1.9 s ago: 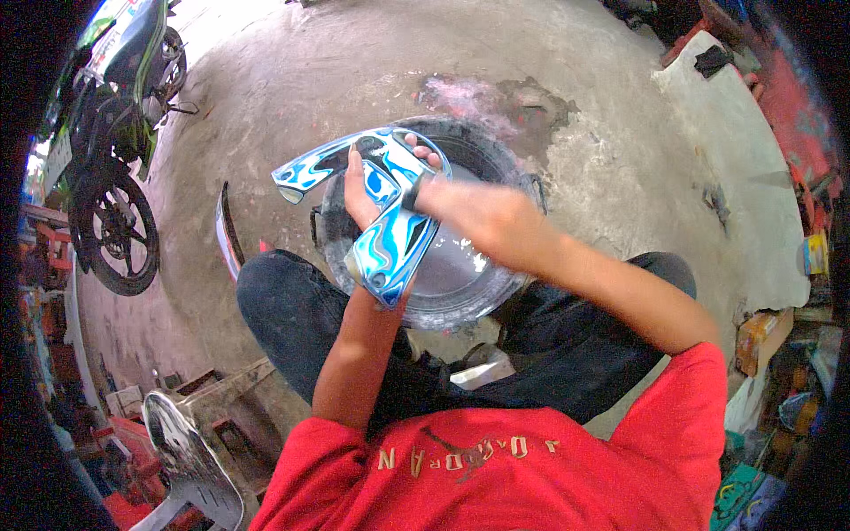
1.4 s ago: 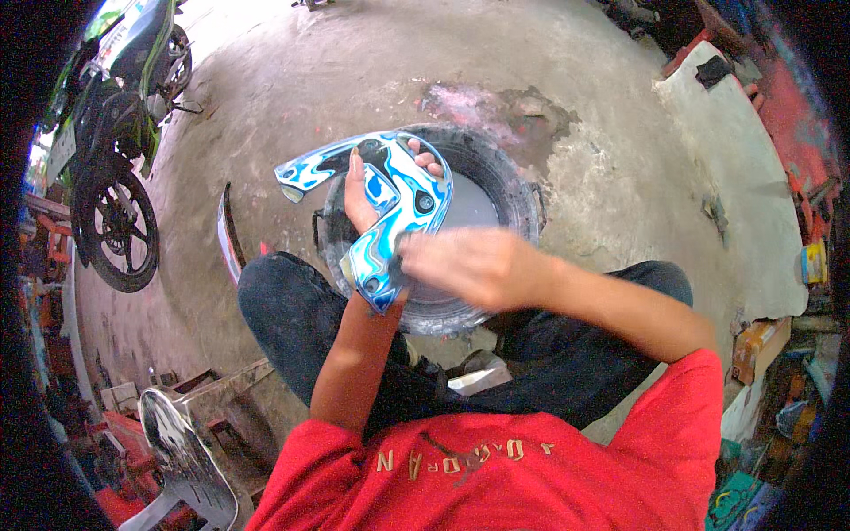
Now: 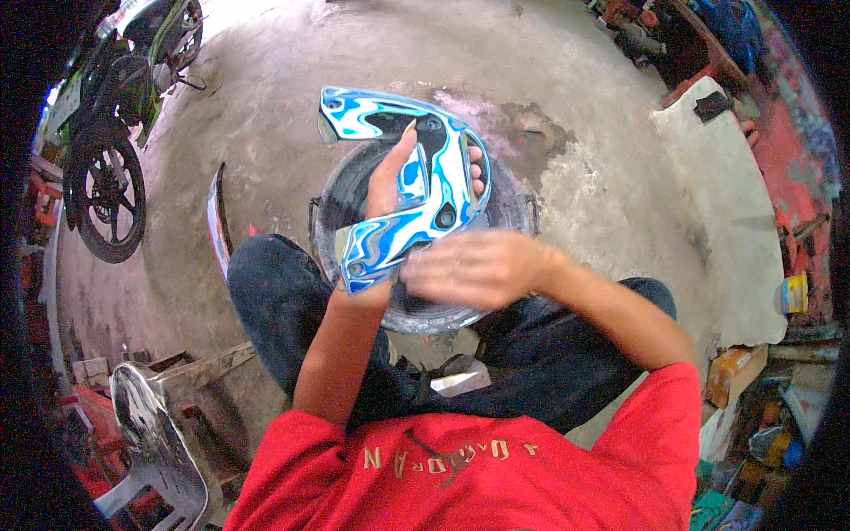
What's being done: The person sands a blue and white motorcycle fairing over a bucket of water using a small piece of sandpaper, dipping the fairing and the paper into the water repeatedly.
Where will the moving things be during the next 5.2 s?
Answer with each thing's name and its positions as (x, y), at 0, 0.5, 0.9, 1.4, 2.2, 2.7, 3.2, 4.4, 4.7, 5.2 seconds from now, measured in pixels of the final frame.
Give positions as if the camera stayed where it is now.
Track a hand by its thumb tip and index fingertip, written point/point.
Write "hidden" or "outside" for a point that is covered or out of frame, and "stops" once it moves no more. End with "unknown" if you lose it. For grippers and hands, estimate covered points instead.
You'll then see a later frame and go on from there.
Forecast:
blue and white motorcycle fairing: (436, 166) (421, 192) (404, 217) (425, 218) (419, 212) (375, 199) (369, 194) (377, 134) (369, 114) (368, 114)
small dark piece of sandpaper: (409, 268) (415, 274) (433, 202) (447, 184) (460, 232) (443, 249) (447, 249) (423, 173) (424, 146) (398, 194)
left hand: (400, 126)/(458, 136) (399, 147)/(446, 165) (395, 161)/(434, 172) (413, 173)/(439, 188) (421, 193)/(437, 204) (387, 182)/(400, 190) (380, 181)/(390, 188) (386, 122)/(420, 129) (386, 100)/(416, 108) (383, 102)/(412, 114)
right hand: (451, 296)/(417, 289) (462, 288)/(427, 278) (461, 256)/(436, 243) (477, 208)/(457, 180) (466, 234)/(468, 232) (441, 263)/(441, 253) (448, 256)/(448, 250) (456, 201)/(428, 162) (455, 186)/(430, 144) (450, 206)/(405, 182)

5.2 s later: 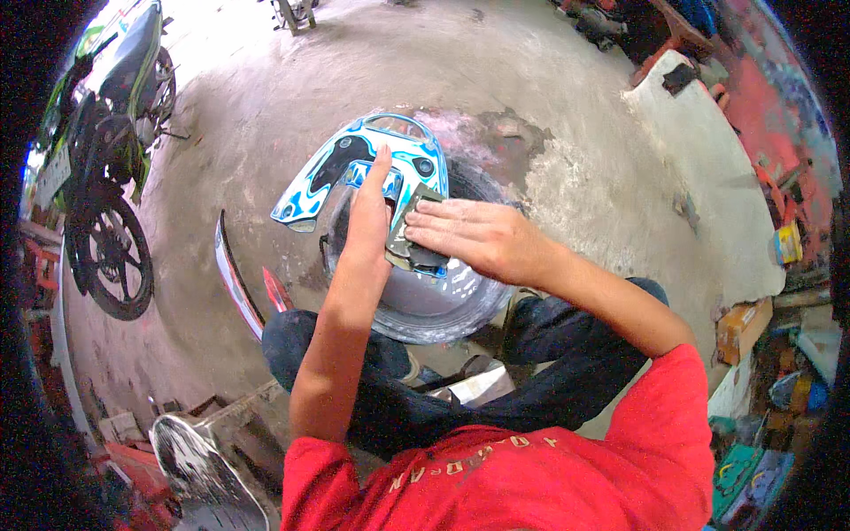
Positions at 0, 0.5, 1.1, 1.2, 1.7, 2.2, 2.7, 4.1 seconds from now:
blue and white motorcycle fairing: (375, 159) (394, 164) (393, 161) (398, 165) (396, 176) stops
small dark piece of sandpaper: (414, 230) (429, 220) (430, 216) (418, 268) (433, 203) (422, 245) (414, 289) (441, 189)
left hand: (386, 148)/(412, 154) (411, 163)/(428, 174) (407, 156)/(424, 168) (408, 157)/(420, 169) (409, 172)/(425, 182) (411, 173)/(429, 181) stops
right hand: (459, 232)/(419, 220) (462, 247)/(434, 227) (464, 255)/(437, 238) (458, 292)/(428, 283) (464, 240)/(438, 223) (462, 258)/(437, 242) (459, 288)/(431, 277) (467, 247)/(442, 227)

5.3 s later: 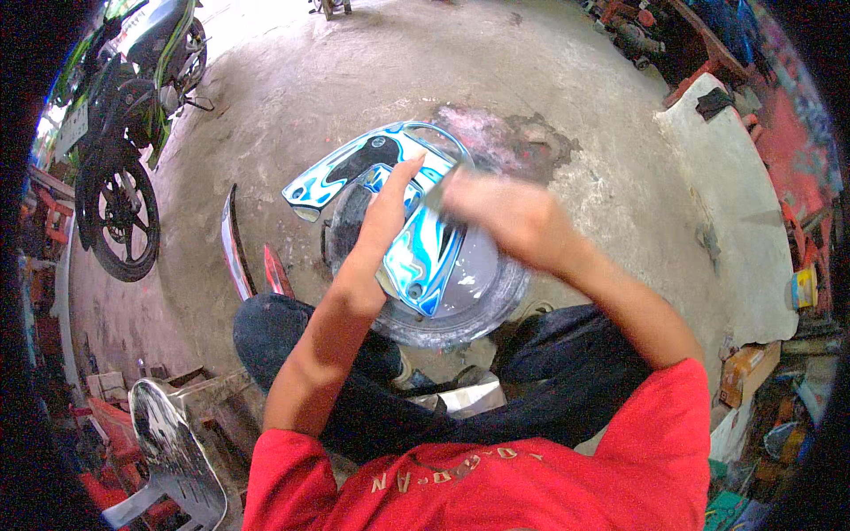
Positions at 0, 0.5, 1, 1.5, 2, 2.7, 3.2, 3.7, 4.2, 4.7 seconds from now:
blue and white motorcycle fairing: (401, 157) (404, 162) (415, 167) (402, 166) (408, 171) (405, 170) (409, 177) (414, 164) (413, 171) (414, 172)
small dark piece of sandpaper: (442, 194) (410, 287) (462, 191) (445, 213) (411, 312) (435, 238) (417, 307) (413, 286) (457, 185) (462, 187)
left hand: (422, 158)/(441, 169) (417, 160)/(439, 170) (425, 170)/(445, 181) (425, 162)/(437, 175) (429, 171)/(434, 173) (429, 170)/(441, 176) (422, 176)/(433, 176) (431, 162)/(445, 172) (428, 170)/(441, 178) (423, 174)/(436, 182)
right hand: (480, 232)/(456, 206) (457, 308)/(424, 286) (479, 238)/(454, 213) (478, 242)/(451, 214) (462, 300)/(436, 282) (477, 258)/(450, 238) (467, 297)/(438, 276) (466, 293)/(439, 267) (477, 272)/(447, 251) (490, 225)/(464, 207)

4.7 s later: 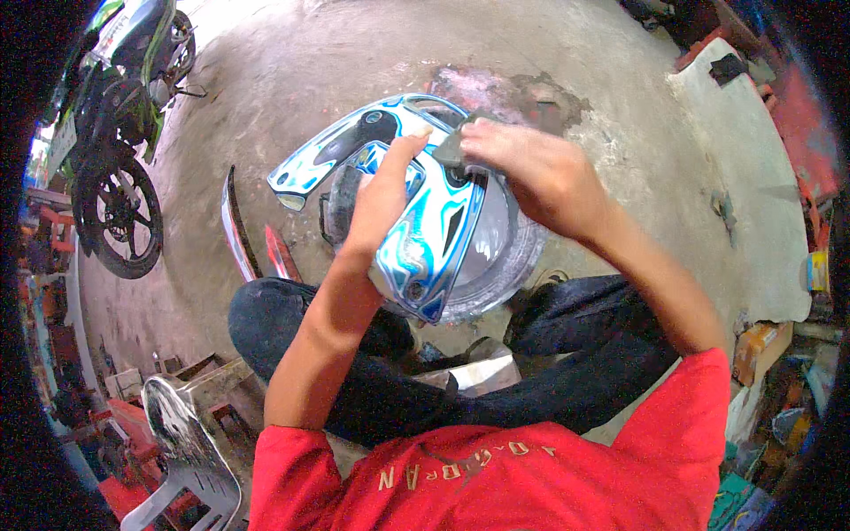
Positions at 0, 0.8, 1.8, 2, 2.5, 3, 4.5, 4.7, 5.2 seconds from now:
blue and white motorcycle fairing: (401, 135) (390, 131) (394, 137) (393, 131) (369, 117) (390, 117) (400, 133) (398, 126) (411, 119)
small dark piece of sandpaper: (456, 149) (456, 153) (403, 289) (466, 126) (475, 195) (468, 235) (385, 253) (420, 155) (432, 152)
left hand: (411, 136)/(428, 145) (405, 127)/(429, 131) (418, 130)/(439, 127) (410, 125)/(434, 121) (363, 89)/(388, 84) (375, 86)/(395, 93) (363, 94)/(432, 93) (362, 95)/(422, 87) (385, 96)/(440, 87)
right hand: (491, 191)/(459, 172) (483, 248)/(452, 219) (465, 311)/(425, 300) (508, 150)/(481, 130) (470, 193)/(473, 192) (452, 239)/(454, 237) (443, 270)/(405, 248) (453, 227)/(419, 198) (465, 219)/(436, 185)

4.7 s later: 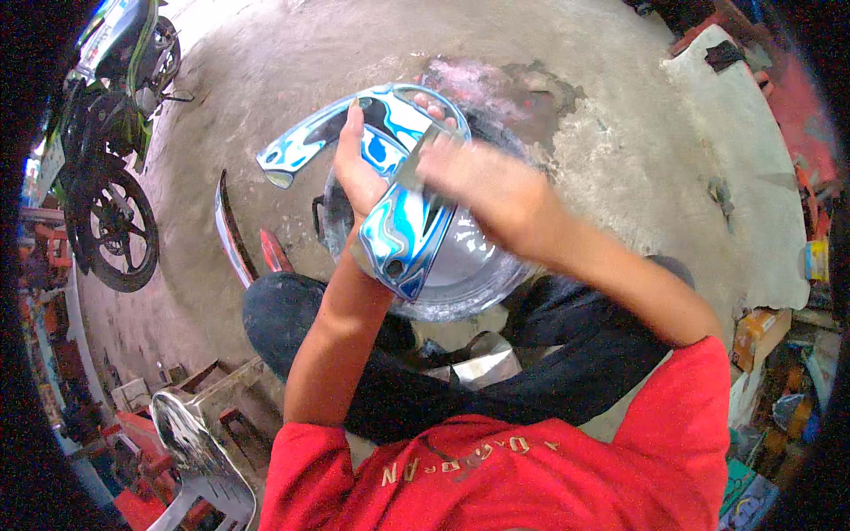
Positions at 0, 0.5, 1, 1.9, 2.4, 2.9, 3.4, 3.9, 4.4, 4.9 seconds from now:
small dark piece of sandpaper: (418, 162) (430, 158) (398, 274) (418, 250) (409, 243) (449, 152) (444, 158) (442, 180) (418, 214) (426, 187)
left hand: (356, 99)/(417, 89) (380, 99)/(436, 88) (383, 107)/(430, 94) (368, 109)/(423, 97) (370, 107)/(422, 99) (370, 110)/(421, 101) (370, 107)/(418, 100) (367, 110)/(417, 104) (364, 109)/(417, 100) (372, 113)/(422, 105)
right hand: (453, 234)/(419, 206) (465, 225)/(436, 192) (454, 281)/(410, 265) (463, 255)/(428, 231) (458, 252)/(421, 233) (473, 195)/(443, 168) (482, 198)/(449, 171) (485, 192)/(453, 169) (466, 237)/(433, 210) (459, 239)/(429, 214)

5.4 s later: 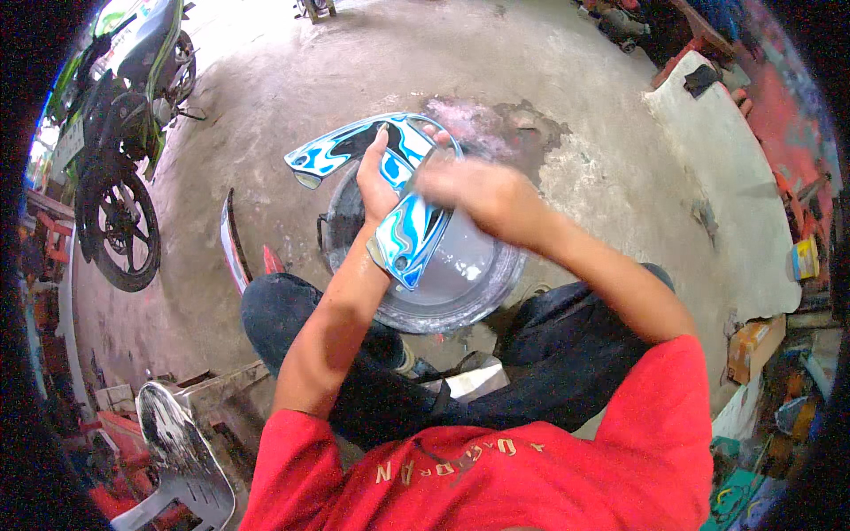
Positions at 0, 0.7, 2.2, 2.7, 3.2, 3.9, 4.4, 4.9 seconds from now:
blue and white motorcycle fairing: (401, 151) (410, 148) (405, 156) (403, 150) (390, 159) (404, 166) (418, 194) (425, 188)
small dark piece of sandpaper: (422, 179) (399, 222) (504, 130) (463, 248) (462, 256) (408, 198) (426, 216) (419, 301)
left hand: (385, 129)/(425, 125) (380, 123)/(425, 119) (380, 122)/(423, 118) (387, 117)/(412, 113) (370, 123)/(402, 120) (385, 139)/(424, 139) (399, 167)/(445, 172) (399, 162)/(445, 163)
right hand: (445, 238)/(416, 222) (441, 237)/(408, 217) (508, 146)/(497, 127) (466, 251)/(466, 245) (454, 264)/(460, 260) (456, 209)/(420, 194) (452, 265)/(426, 239) (455, 303)/(427, 282)

